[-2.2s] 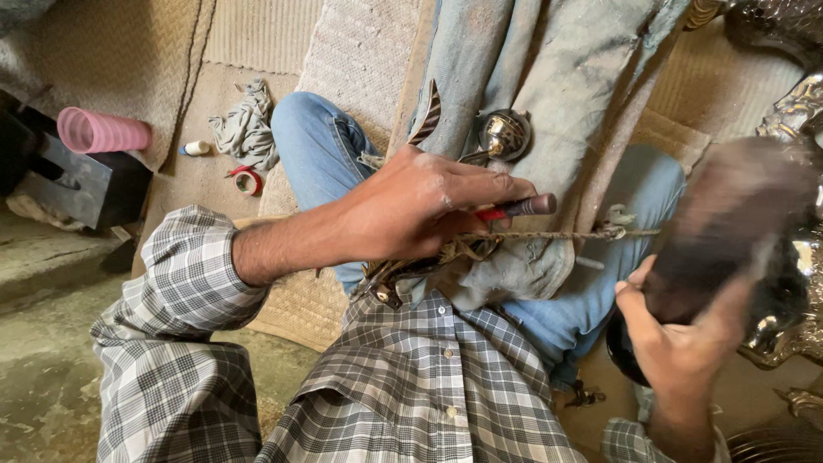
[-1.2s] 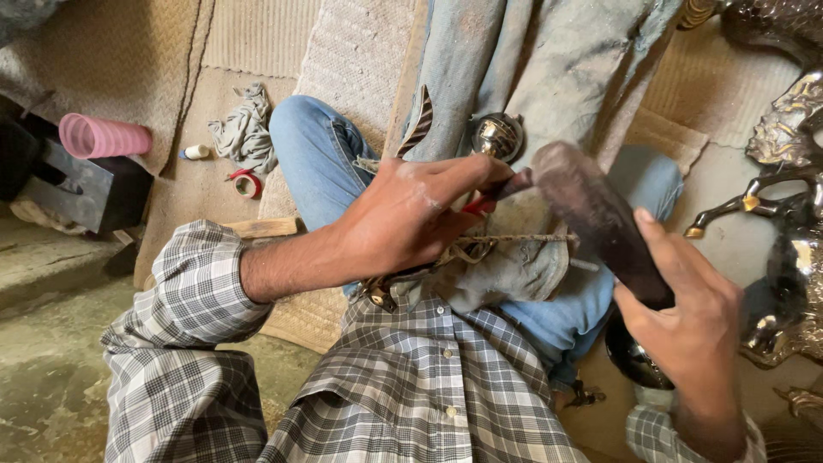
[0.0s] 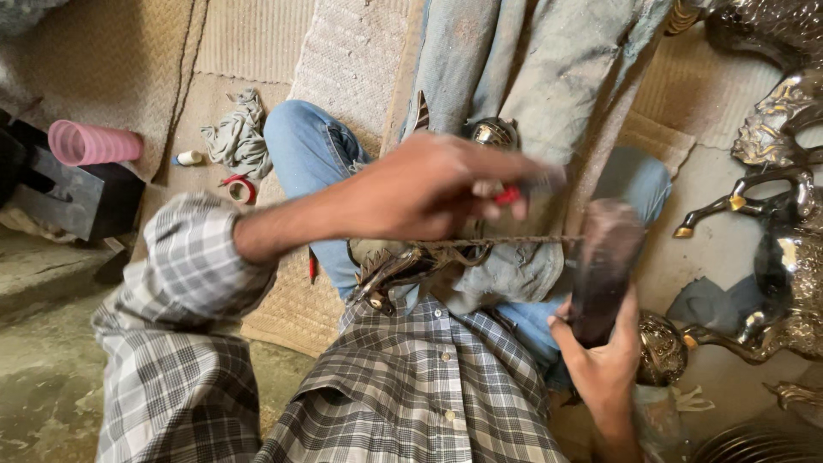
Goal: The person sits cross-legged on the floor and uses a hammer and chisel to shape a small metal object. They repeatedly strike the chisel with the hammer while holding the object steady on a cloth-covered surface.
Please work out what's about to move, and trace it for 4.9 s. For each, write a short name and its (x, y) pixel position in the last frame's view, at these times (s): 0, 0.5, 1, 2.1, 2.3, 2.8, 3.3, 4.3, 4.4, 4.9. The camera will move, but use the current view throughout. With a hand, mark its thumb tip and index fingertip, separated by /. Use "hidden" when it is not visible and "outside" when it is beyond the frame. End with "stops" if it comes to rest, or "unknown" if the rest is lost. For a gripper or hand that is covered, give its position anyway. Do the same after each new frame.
dark wooden mallet: (604, 270) (571, 231) (528, 247) (617, 183) (658, 208) (726, 277) (775, 252) (532, 186) (526, 154) (571, 187)
red-banded metal chisel: (521, 192) (378, 239) (388, 238) (399, 134) (369, 149) (401, 196) (412, 191) (438, 216) (437, 205) (441, 218)
small engraved metal horse figurine: (424, 255) (429, 222) (437, 221) (430, 265) stops
thin twisted rope: (514, 239) (480, 240) (463, 285) (498, 183) (501, 178) (511, 182) stops
left hand: (498, 196)/(533, 183) (396, 247)/(389, 241) (411, 244)/(409, 256) (414, 141)/(411, 134) (390, 158)/(391, 133) (424, 210)/(390, 170) (437, 216)/(402, 167) (446, 229)/(431, 190) (446, 227)/(435, 190) (452, 230)/(452, 195)
right hand: (552, 317)/(601, 271) (511, 281)/(542, 224) (492, 306)/(510, 260) (554, 247)/(586, 171) (586, 265)/(624, 198) (623, 267)/(687, 248) (684, 272)/(743, 242) (643, 238)/(551, 177) (638, 240)/(569, 170) (691, 241)/(641, 163)

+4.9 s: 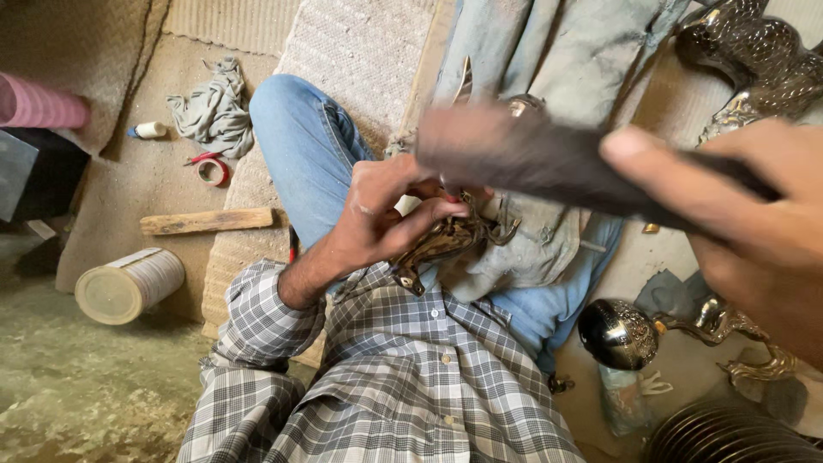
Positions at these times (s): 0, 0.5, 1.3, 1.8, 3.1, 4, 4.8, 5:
dark wooden mallet: (579, 165) (575, 163) (605, 120) (558, 172) (626, 236) (570, 302) (573, 354) (540, 317)
red-banded metal chisel: (449, 193) (453, 189) (441, 185) hidden (507, 218) (511, 258) (502, 274) (491, 270)
left hand: (457, 207)/(466, 166) (460, 210)/(468, 172) (455, 207)/(440, 164) (453, 208)/(443, 163) (473, 212)/(527, 197) (482, 258)/(543, 262) (470, 273)/(531, 294) (470, 268)/(522, 286)
right hand: (685, 217)/(658, 136) (681, 231)/(642, 138) (676, 211)/(652, 131) (673, 220)/(613, 151) (616, 273)/(681, 229) (577, 303)/(598, 308) (551, 323)/(594, 334) (541, 316)/(576, 315)

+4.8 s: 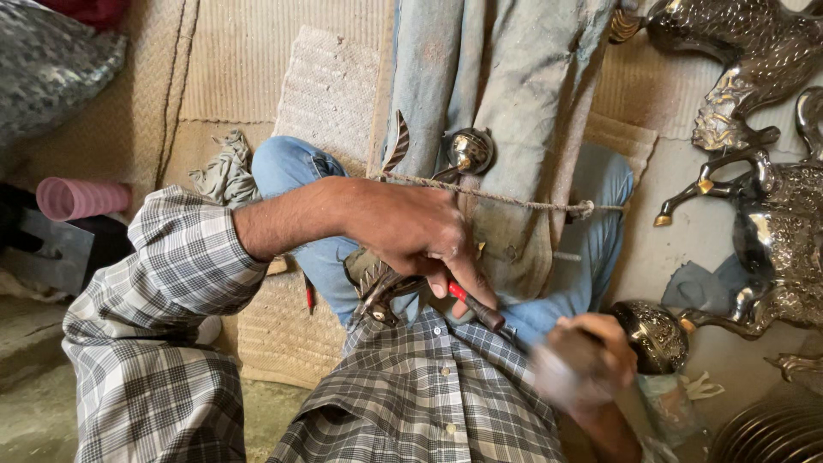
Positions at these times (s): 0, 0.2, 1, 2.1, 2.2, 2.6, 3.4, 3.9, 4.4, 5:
dark wooden mallet: (572, 367) (538, 332) (554, 229) (495, 260) (500, 249) (511, 243) (520, 258) (537, 229) (593, 211) (602, 267)
red-banded metal chisel: (471, 302) (463, 298) (408, 229) hidden hidden hidden hidden (422, 237) (468, 218) (494, 247)
left hand: (443, 304)/(499, 317) (445, 298)/(493, 310) (415, 243)/(412, 206) (407, 264)/(369, 237) (405, 263)/(367, 238) (408, 251)/(377, 229) (427, 267)/(406, 230) (435, 239)/(427, 218) (449, 235)/(468, 205) (471, 267)/(509, 243)
right hand: (549, 338)/(589, 344) (541, 331)/(570, 327) (597, 258)/(621, 214) (605, 277)/(530, 241) (602, 265)/(526, 239) (615, 261)/(541, 234) (626, 277)/(559, 228) (617, 256)/(586, 194) (597, 272)/(611, 193) (563, 312)/(593, 263)

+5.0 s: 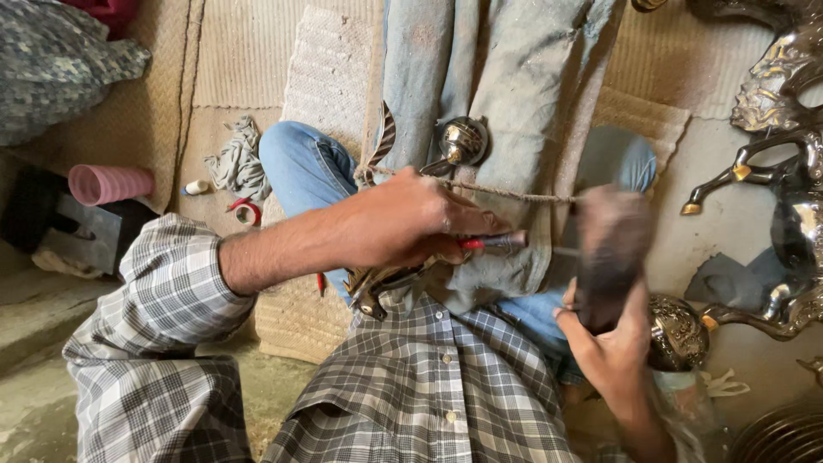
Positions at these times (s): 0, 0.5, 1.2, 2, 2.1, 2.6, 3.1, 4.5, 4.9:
dark wooden mallet: (607, 261) (581, 278) (561, 278) (585, 271) (609, 277) (606, 262) (629, 227) (572, 199) (570, 199)
red-banded metal chisel: (489, 240) (492, 212) (502, 241) (508, 241) (507, 241) (446, 210) (447, 208) (435, 221) (448, 214)
left hand: (465, 260)/(505, 236) (470, 237)/(500, 205) (472, 252)/(518, 229) (473, 260)/(521, 233) (474, 257)/(523, 231) (444, 228)/(463, 196) (443, 227)/(453, 186) (436, 236)/(436, 199) (445, 240)/(455, 194)
right hand: (564, 305)/(598, 256) (547, 318)/(601, 270) (539, 323)/(596, 276) (554, 318)/(626, 270) (548, 321)/(618, 270) (572, 307)/(633, 261) (637, 275)/(685, 236) (660, 266)/(615, 177) (647, 262)/(610, 174)

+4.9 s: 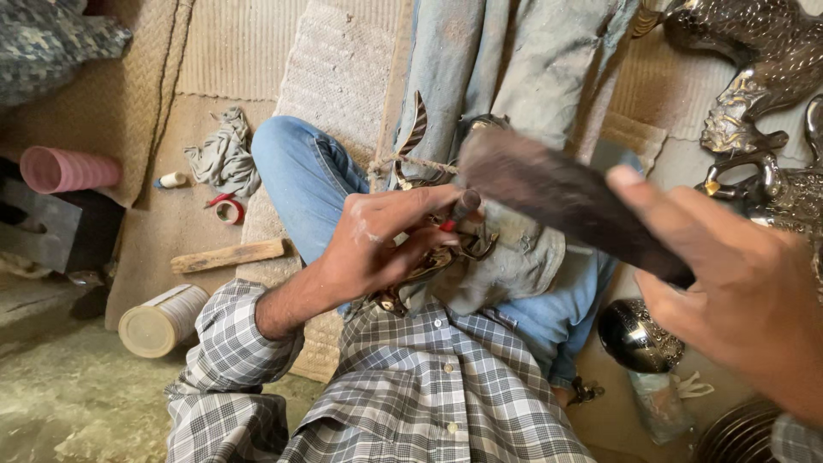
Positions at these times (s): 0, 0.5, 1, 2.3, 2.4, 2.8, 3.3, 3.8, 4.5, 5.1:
dark wooden mallet: (572, 203) (664, 250) (640, 285) (616, 303) (615, 301) (633, 327) (606, 295) (579, 291) (578, 270) (633, 271)
red-banded metal chisel: (458, 213) (422, 196) (505, 217) (517, 254) (516, 251) (518, 256) (518, 262) (521, 261) (513, 245) (503, 251)
left hand: (452, 240)/(467, 193) (433, 219)/(433, 182) (484, 235)/(524, 196) (485, 262)/(539, 240) (485, 259)/(543, 238) (485, 269)/(546, 244) (492, 269)/(544, 250) (485, 275)/(547, 248) (480, 266)/(525, 228) (475, 265)/(512, 231)
right hand: (640, 265)/(616, 178) (608, 274)/(665, 231) (550, 311)/(594, 281) (533, 327)/(558, 314) (531, 327)/(560, 311) (542, 330)/(611, 312) (531, 332)/(595, 293) (540, 329)/(607, 293) (565, 313)/(603, 276) (615, 306)/(701, 268)

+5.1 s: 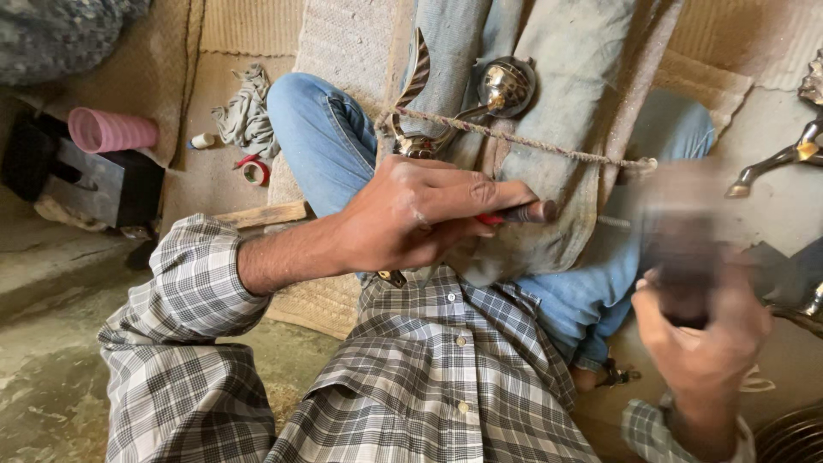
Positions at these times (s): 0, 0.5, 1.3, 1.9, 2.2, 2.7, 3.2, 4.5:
dark wooden mallet: (682, 244) (653, 256) (667, 330) (690, 407) (652, 403) (609, 335) (596, 307) (601, 257)
red-banded metal chisel: (514, 215) (539, 214) (530, 262) (522, 277) (514, 289) (532, 252) (530, 262) (523, 214)
left hand: (483, 231)/(524, 192) (497, 217)/(551, 193) (493, 254)/(556, 258) (485, 266)/(548, 286) (475, 281)/(541, 299) (494, 257)/(564, 260) (489, 260)/(552, 273) (495, 230)/(540, 195)
right hand: (655, 284)/(773, 244) (572, 294)/(645, 259) (565, 308)/(638, 304) (589, 313)/(628, 324) (588, 322)/(618, 328) (583, 315)/(616, 326) (578, 312)/(647, 318) (582, 299)/(636, 262)

